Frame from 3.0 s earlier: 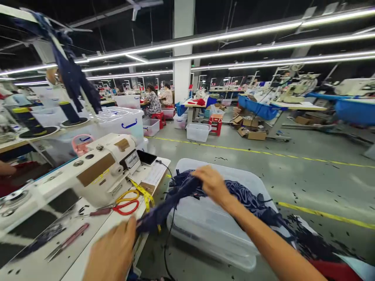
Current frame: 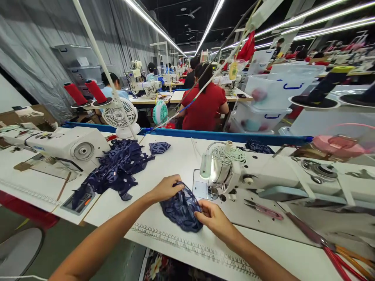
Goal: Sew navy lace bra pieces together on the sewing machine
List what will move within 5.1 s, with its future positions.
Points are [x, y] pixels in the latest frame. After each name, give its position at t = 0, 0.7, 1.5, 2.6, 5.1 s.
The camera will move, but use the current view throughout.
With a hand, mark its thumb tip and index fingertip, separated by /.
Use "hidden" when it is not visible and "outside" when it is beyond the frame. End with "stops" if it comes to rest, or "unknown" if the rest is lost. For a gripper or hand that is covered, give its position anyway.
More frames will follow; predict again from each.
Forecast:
navy lace bra cup piece: [182, 208] [184, 196] [186, 185] [200, 182] [198, 185]
left hand: [183, 185]/[182, 188] [201, 209]/[206, 200] [198, 202]/[203, 193] [200, 191]/[207, 191] [215, 209]/[213, 205]
right hand: [193, 210]/[193, 211] [214, 220]/[206, 219] [205, 193]/[206, 191] [229, 206]/[222, 202] [232, 218]/[220, 208]

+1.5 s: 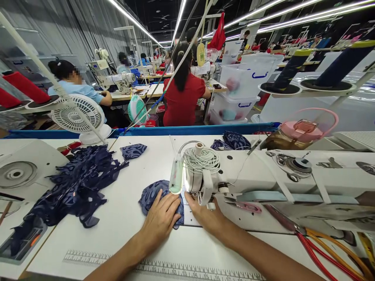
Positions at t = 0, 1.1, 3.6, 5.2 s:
navy lace bra cup piece: [158, 198] [174, 192] [172, 196] [168, 192]
left hand: [176, 212]/[182, 199] [177, 199]/[185, 198] [194, 220]/[192, 214] [198, 219]/[189, 225]
right hand: [184, 200]/[185, 196] [209, 210]/[202, 207] [212, 226]/[199, 217] [195, 223]/[198, 226]

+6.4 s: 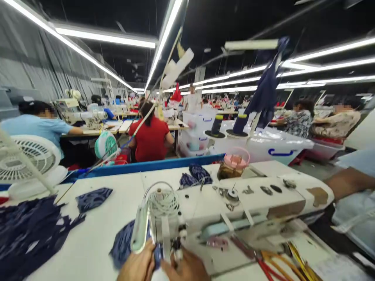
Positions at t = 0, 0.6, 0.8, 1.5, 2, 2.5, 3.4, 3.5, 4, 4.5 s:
navy lace bra cup piece: [129, 244] [130, 243] [129, 243] [129, 242] [128, 244] [129, 243] [130, 231] [130, 229] [131, 227] [129, 232]
left hand: [156, 262]/[161, 247] [152, 257]/[154, 265] [152, 258]/[156, 265] [152, 262]/[157, 260] [149, 270]/[158, 269] [147, 271]/[157, 269] [145, 260]/[157, 256] [144, 260]/[156, 256] [143, 262]/[155, 253] [144, 260]/[158, 253]
right hand: [172, 267]/[163, 260] [173, 270]/[165, 266] [173, 270]/[165, 264] [176, 268]/[161, 260] [177, 264]/[164, 260] [177, 267]/[162, 260] [180, 262]/[173, 273] [181, 262]/[174, 274] [183, 252]/[179, 257] [183, 249]/[177, 248]

